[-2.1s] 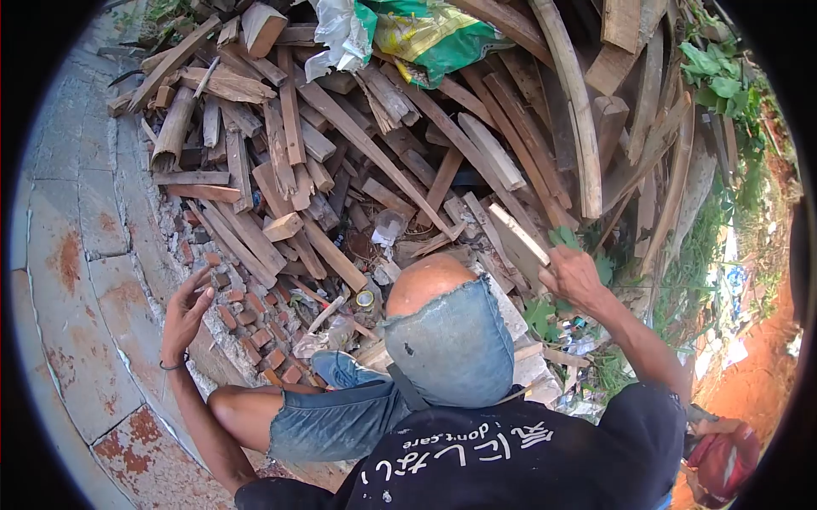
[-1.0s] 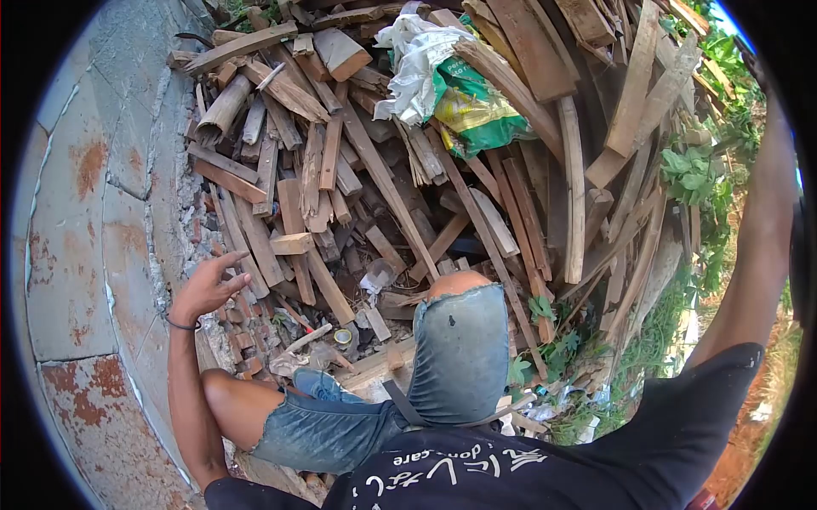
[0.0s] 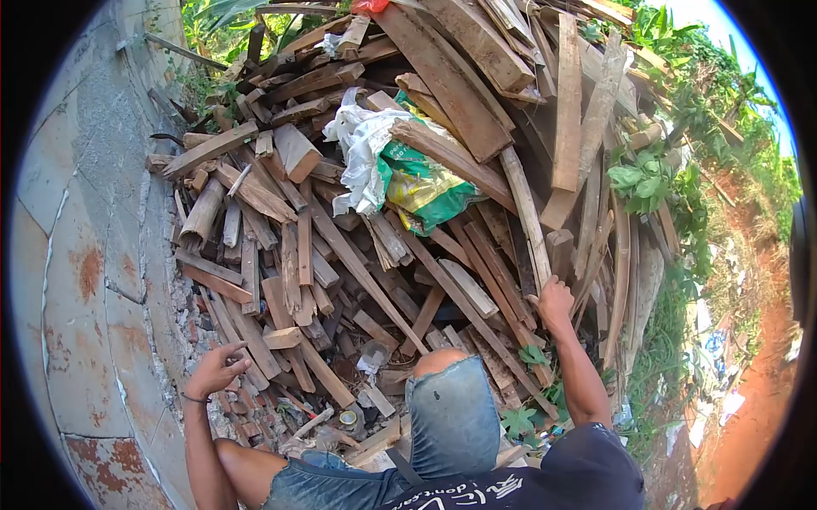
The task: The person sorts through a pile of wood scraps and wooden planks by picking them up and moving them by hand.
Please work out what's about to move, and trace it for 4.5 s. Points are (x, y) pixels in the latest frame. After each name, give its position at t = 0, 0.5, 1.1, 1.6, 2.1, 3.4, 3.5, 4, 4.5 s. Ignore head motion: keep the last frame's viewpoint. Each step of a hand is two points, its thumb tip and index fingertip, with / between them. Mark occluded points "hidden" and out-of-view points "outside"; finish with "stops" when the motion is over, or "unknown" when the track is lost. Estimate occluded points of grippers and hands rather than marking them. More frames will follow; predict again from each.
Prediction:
wide brown plank: (447, 79) (447, 79) (453, 79) (442, 77) (487, 188) (614, 151) (651, 167) hidden hidden
pale bamboo pole: (526, 210) (521, 214) (546, 147) stops
left hand: (248, 364)/(242, 344) (247, 366)/(243, 346) (239, 374)/(233, 355) (232, 375)/(226, 356) (422, 219)/(414, 216) (616, 222)/(604, 221) (635, 265)/(621, 261) (727, 48)/outside (232, 289)/(223, 277)
right hand: (533, 295)/(554, 282) (528, 308)/(548, 295) (492, 146)/(519, 142) (480, 138)/(503, 131) (546, 343)/(567, 328) (530, 429)/(551, 412) (523, 442)/(541, 428) (759, 105)/(747, 118) (670, 77)/(676, 88)

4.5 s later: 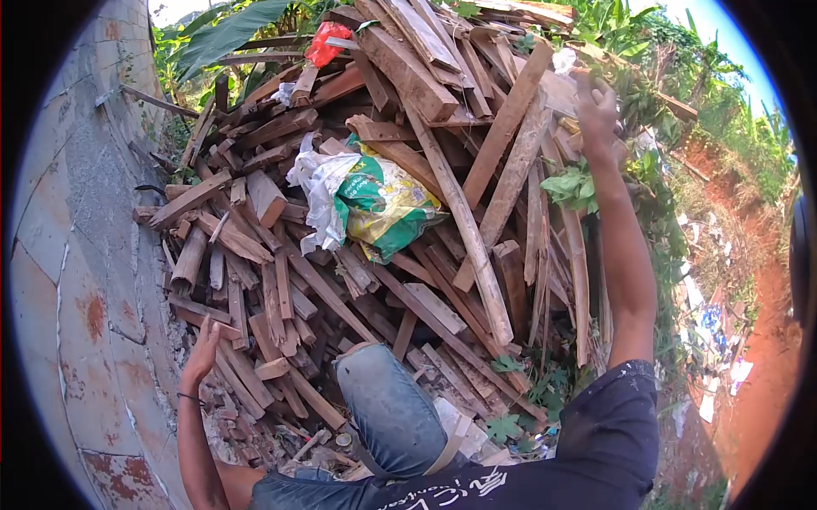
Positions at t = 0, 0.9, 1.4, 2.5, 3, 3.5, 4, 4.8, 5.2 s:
pale bamboo pole: (465, 219) (456, 221) (444, 228) (432, 257) (455, 212) (690, 172) hidden hidden hidden
left hand: (217, 324)/(210, 315) (294, 315)/(291, 301) (404, 258)/(402, 256) (456, 294)/(455, 290) (466, 213)/(464, 201) (651, 171)/(571, 72) (318, 288)/(303, 262) (237, 344)/(226, 329) (199, 371)/(185, 354)
right hand: (579, 73)/(595, 81) (503, 365)/(513, 356) (481, 387)/(487, 378) (516, 489)/(538, 471) (498, 486)/(520, 471) (668, 310)/(682, 318) (628, 171)/(651, 140) (463, 270)/(490, 268) (465, 263)/(488, 265)

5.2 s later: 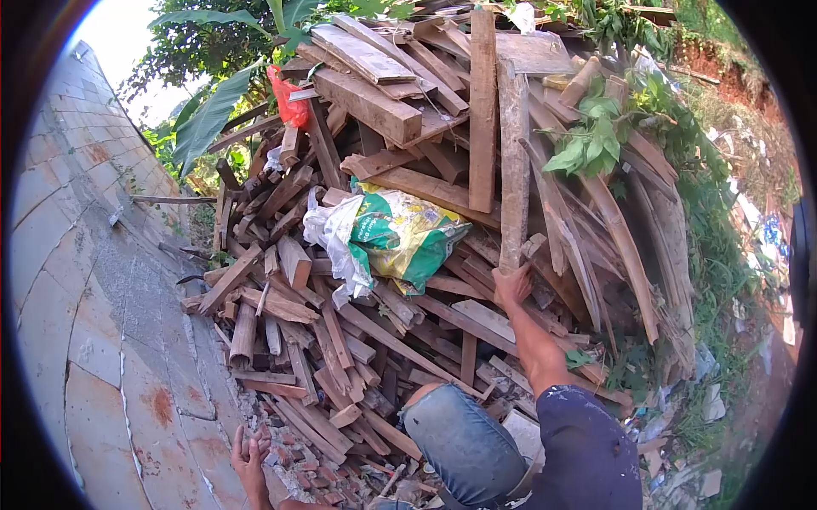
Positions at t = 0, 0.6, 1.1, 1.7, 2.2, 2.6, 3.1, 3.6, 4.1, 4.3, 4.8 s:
cement-stained plank: (514, 166) (487, 255) (367, 278) (371, 405) hidden hidden hidden hidden hidden hidden hidden
broken flat board with wooden strip: (566, 249) (566, 249) (566, 249) (566, 249) (566, 249) (566, 249) (603, 298) (518, 330) (184, 391) (187, 436) (138, 409)
left hand: (252, 439)/(241, 426) (304, 399)/(298, 383) (269, 418)/(260, 399) (224, 448)/(214, 435) (229, 437)/(224, 424) (234, 431)/(230, 417) (230, 435)/(224, 420) (239, 427)/(233, 411) (224, 447)/(216, 434) (215, 455)/(207, 443) (211, 466)/(203, 456)
right hand: (499, 270)/(525, 265) (502, 401)/(519, 369) (478, 387)/(473, 343) (374, 373)/(364, 389) (417, 67)/outside (537, 266)/(551, 190) (598, 256)/(616, 215) (499, 202)/(483, 46) (100, 324)/(82, 251) (123, 388)/(107, 326) (74, 347)/(48, 277)

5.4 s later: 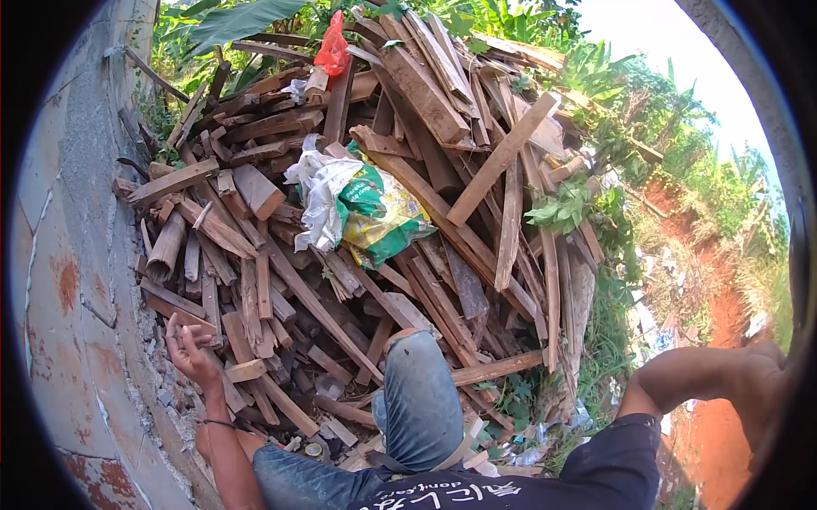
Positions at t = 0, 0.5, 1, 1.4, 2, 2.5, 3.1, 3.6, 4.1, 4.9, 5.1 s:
splintered narrow plank: (509, 227) (509, 227) (511, 225) (513, 242) (405, 272) (359, 296) hidden hidden hidden hidden hidden
long thin wooden batten: (550, 255) (550, 255) (550, 255) (550, 255) (550, 255) (550, 255) (550, 255) (546, 271) (612, 231) (441, 191) (520, 201)
light brown timber: (503, 158) (503, 158) (503, 158) (503, 158) (503, 158) (503, 158) (503, 158) (503, 158) (535, 260) (468, 378) (453, 400)
left hand: (183, 328)/(175, 313) (197, 332)/(186, 315) (211, 331)/(198, 314) (220, 331)/(207, 315) (230, 321)/(216, 301) (156, 361)/(140, 344) (183, 339)/(170, 320) (195, 330)/(183, 312) (214, 316)/(203, 300) (477, 223)/(450, 201) (547, 244)/(527, 219)

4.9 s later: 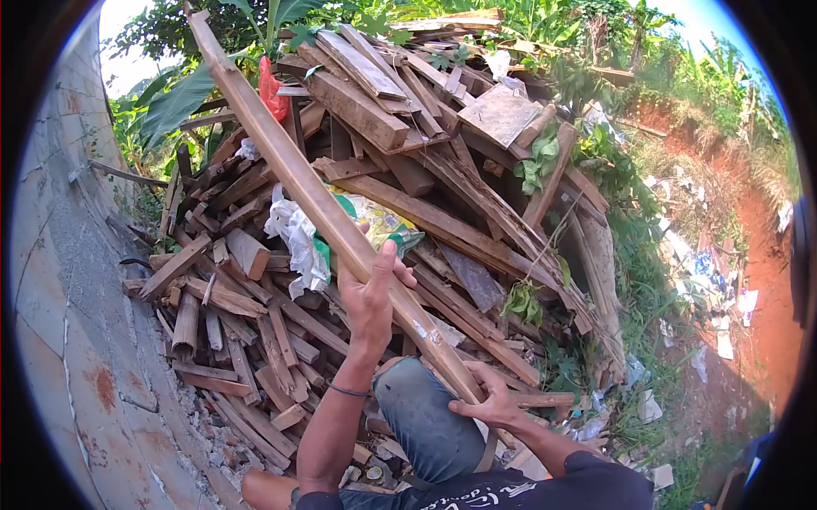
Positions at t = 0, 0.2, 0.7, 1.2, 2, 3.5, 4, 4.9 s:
long thin wooden batten: (338, 229) (441, 198) (558, 176) (589, 30) hidden hidden hidden hidden
light brown timber: (490, 381) (484, 400) (484, 400) (484, 400) (484, 400) (346, 387) (297, 414) (355, 382)
rough weathered timber: (536, 399) (536, 399) (536, 399) (536, 399) (536, 399) (500, 389) (484, 388) (319, 340)
left hand: (390, 246)/(370, 227) (487, 237)/(461, 214) (566, 249)/(546, 235) (523, 219)/(453, 156) (305, 392)/(292, 380) (308, 377)/(309, 374) (267, 405)/(268, 404) (342, 363)/(343, 346)
right hand: (457, 408)/(462, 366) (513, 406)/(504, 404) (504, 428)/(490, 433) (674, 132)/(641, 134) (507, 395)/(515, 388) (478, 397)/(475, 382) (483, 395)/(482, 382) (280, 343)/(280, 319)

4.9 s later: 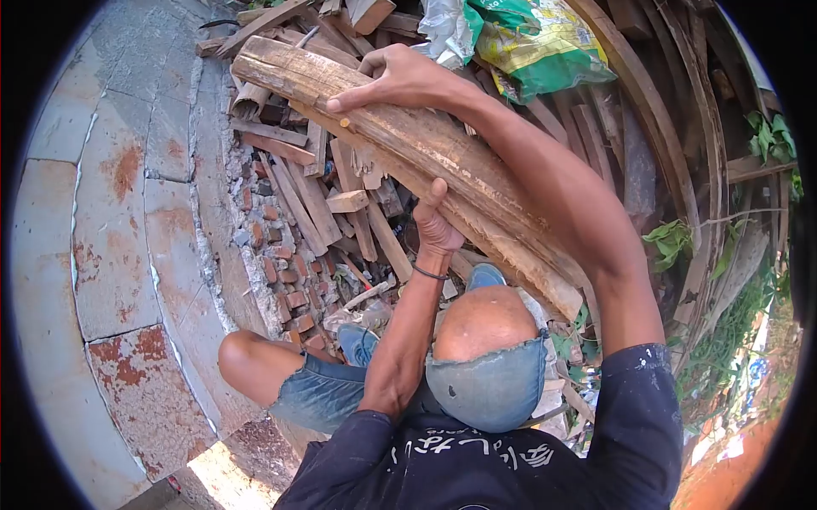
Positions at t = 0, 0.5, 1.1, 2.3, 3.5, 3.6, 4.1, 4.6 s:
light brown timber: (440, 210) (365, 231) (346, 276) (297, 252) (308, 214) (315, 216) (432, 103) hidden
rough weathered timber: (408, 138) (360, 193) (351, 237) (263, 228) (262, 202) (273, 208) (463, 39) hidden
short dark wood piece: (495, 268) (495, 268) (487, 262) (408, 170) hidden hidden hidden hidden
left hand: (435, 184)/(449, 155) (311, 199)/(327, 179) (314, 236)/(323, 225) (277, 249)/(289, 224) (293, 224)/(312, 190) (301, 223)/(317, 191) (524, 209)/(489, 148) unknown
right hand: (343, 120)/(365, 84) (537, 233)/(544, 229) (514, 267)/(524, 261) (454, 189)/(484, 170) (447, 302)/(437, 226) (442, 291)/(450, 224) (512, 260)/(519, 228) (762, 190)/(736, 153)

